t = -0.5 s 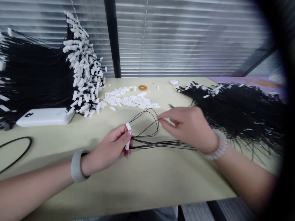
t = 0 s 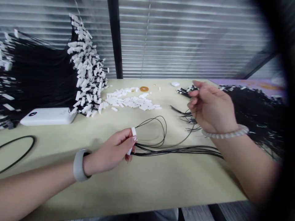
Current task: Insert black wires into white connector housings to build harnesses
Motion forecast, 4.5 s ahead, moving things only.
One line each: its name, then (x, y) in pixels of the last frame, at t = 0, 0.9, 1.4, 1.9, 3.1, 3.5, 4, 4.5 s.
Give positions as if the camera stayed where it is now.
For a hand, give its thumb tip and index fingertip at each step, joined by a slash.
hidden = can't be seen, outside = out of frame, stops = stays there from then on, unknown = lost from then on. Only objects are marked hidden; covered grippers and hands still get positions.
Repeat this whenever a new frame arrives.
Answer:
black wire harness with white connectors: (150, 142) (148, 151) (148, 152) (148, 153) (149, 152) (145, 146) (142, 140) (142, 140)
left hand: (136, 137)/(135, 145) (139, 141)/(138, 149) (138, 141)/(137, 149) (137, 141)/(137, 149) (140, 143)/(139, 149) (138, 136)/(136, 144) (135, 133)/(135, 140) (136, 133)/(136, 140)
right hand: (200, 89)/(192, 80) (156, 132)/(153, 133) (155, 134)/(152, 134) (156, 133)/(152, 134) (151, 136)/(148, 136) (154, 131)/(152, 130) (149, 143)/(153, 147) (148, 142)/(151, 145)

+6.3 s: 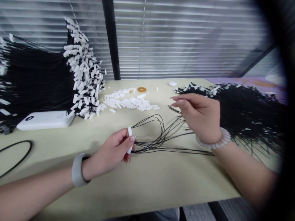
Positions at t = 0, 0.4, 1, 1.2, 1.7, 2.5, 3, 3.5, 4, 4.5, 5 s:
black wire harness with white connectors: (148, 142) (146, 148) (147, 149) (147, 149) (148, 150) (146, 153) (141, 130) (137, 124) (142, 136) (142, 134) (147, 139)
left hand: (135, 136)/(134, 143) (137, 140)/(134, 148) (139, 142)/(136, 150) (139, 142)/(136, 150) (139, 145)/(135, 153) (141, 147)/(137, 156) (127, 128)/(129, 134) (122, 125)/(124, 129) (131, 137)/(133, 141) (132, 134)/(133, 139) (135, 137)/(134, 144)
right hand: (175, 103)/(172, 101) (150, 135)/(149, 136) (150, 133)/(163, 142) (148, 133)/(163, 143) (147, 131)/(152, 143) (146, 139)/(146, 144) (161, 119)/(170, 128) (164, 123)/(162, 124) (148, 143)/(151, 152) (159, 126)/(157, 128) (208, 84)/(200, 78)

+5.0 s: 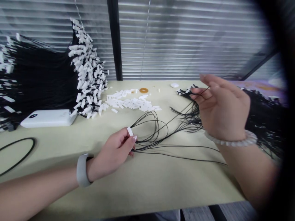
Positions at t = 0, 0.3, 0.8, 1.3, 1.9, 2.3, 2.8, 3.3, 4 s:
black wire harness with white connectors: (148, 140) (149, 142) (148, 152) (148, 149) (148, 153) (148, 154) (148, 155) (148, 157) (146, 157)
left hand: (136, 137)/(135, 144) (136, 138)/(135, 146) (137, 140)/(138, 148) (136, 138)/(136, 146) (137, 141)/(137, 150) (137, 141)/(136, 150) (139, 143)/(138, 153) (140, 146)/(137, 157) (141, 147)/(136, 158)
right hand: (211, 86)/(204, 80) (179, 108)/(174, 102) (158, 131)/(149, 130) (159, 128)/(155, 128) (155, 134)/(152, 134) (158, 134)/(152, 134) (159, 136)/(153, 134) (156, 141)/(151, 137) (152, 142)/(148, 142)

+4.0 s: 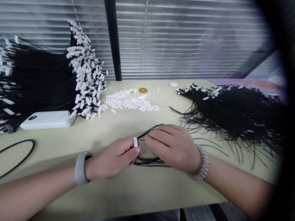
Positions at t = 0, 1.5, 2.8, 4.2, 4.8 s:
black wire harness with white connectors: (146, 157) (145, 139) (145, 148) (147, 151) (144, 142)
left hand: (140, 147)/(135, 158) (131, 131)/(131, 139) (137, 142)/(133, 151) (141, 150)/(137, 157) (134, 136)/(134, 143)
right hand: (151, 142)/(147, 142) (197, 89)/(193, 82) (151, 140)/(144, 136) (149, 134)/(142, 128) (150, 135)/(146, 122)

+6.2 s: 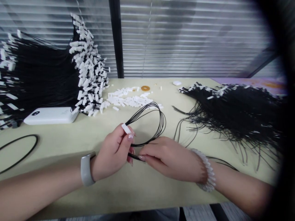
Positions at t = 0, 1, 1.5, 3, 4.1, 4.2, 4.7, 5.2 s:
black wire harness with white connectors: (144, 139) (144, 134) (145, 135) (147, 153) stops
left hand: (132, 134)/(133, 136) (127, 125)/(130, 133) (128, 125)/(131, 133) (137, 136)/(136, 148) (138, 138)/(138, 149) (138, 138)/(138, 149) (139, 139)/(139, 149) (139, 135)/(139, 145)
right hand: (144, 157)/(144, 162) (187, 100)/(185, 98) (206, 90)/(211, 72) (151, 143)/(148, 143) (149, 142)/(151, 146) (149, 142)/(152, 146) (150, 142)/(151, 144) (156, 131)/(152, 134)

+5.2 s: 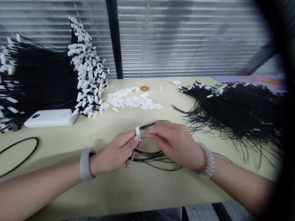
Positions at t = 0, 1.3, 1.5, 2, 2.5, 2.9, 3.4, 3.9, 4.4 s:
black wire harness with white connectors: (148, 152) (144, 135) (144, 136) (146, 135) (148, 138) (148, 143) (149, 150) stops
left hand: (139, 135)/(139, 145) (134, 130)/(137, 139) (135, 131)/(138, 140) (132, 127)/(134, 136) (132, 127)/(134, 137) (133, 131)/(136, 140) (137, 137)/(139, 146) (139, 138)/(140, 147) (140, 141)/(141, 151)
right hand: (155, 131)/(151, 134) (146, 148)/(145, 154) (146, 148)/(146, 152) (165, 129)/(166, 132) (235, 80)/(228, 61) (156, 133)/(149, 132) (151, 136)/(150, 135) (151, 138)/(149, 136) (151, 140)/(145, 137)

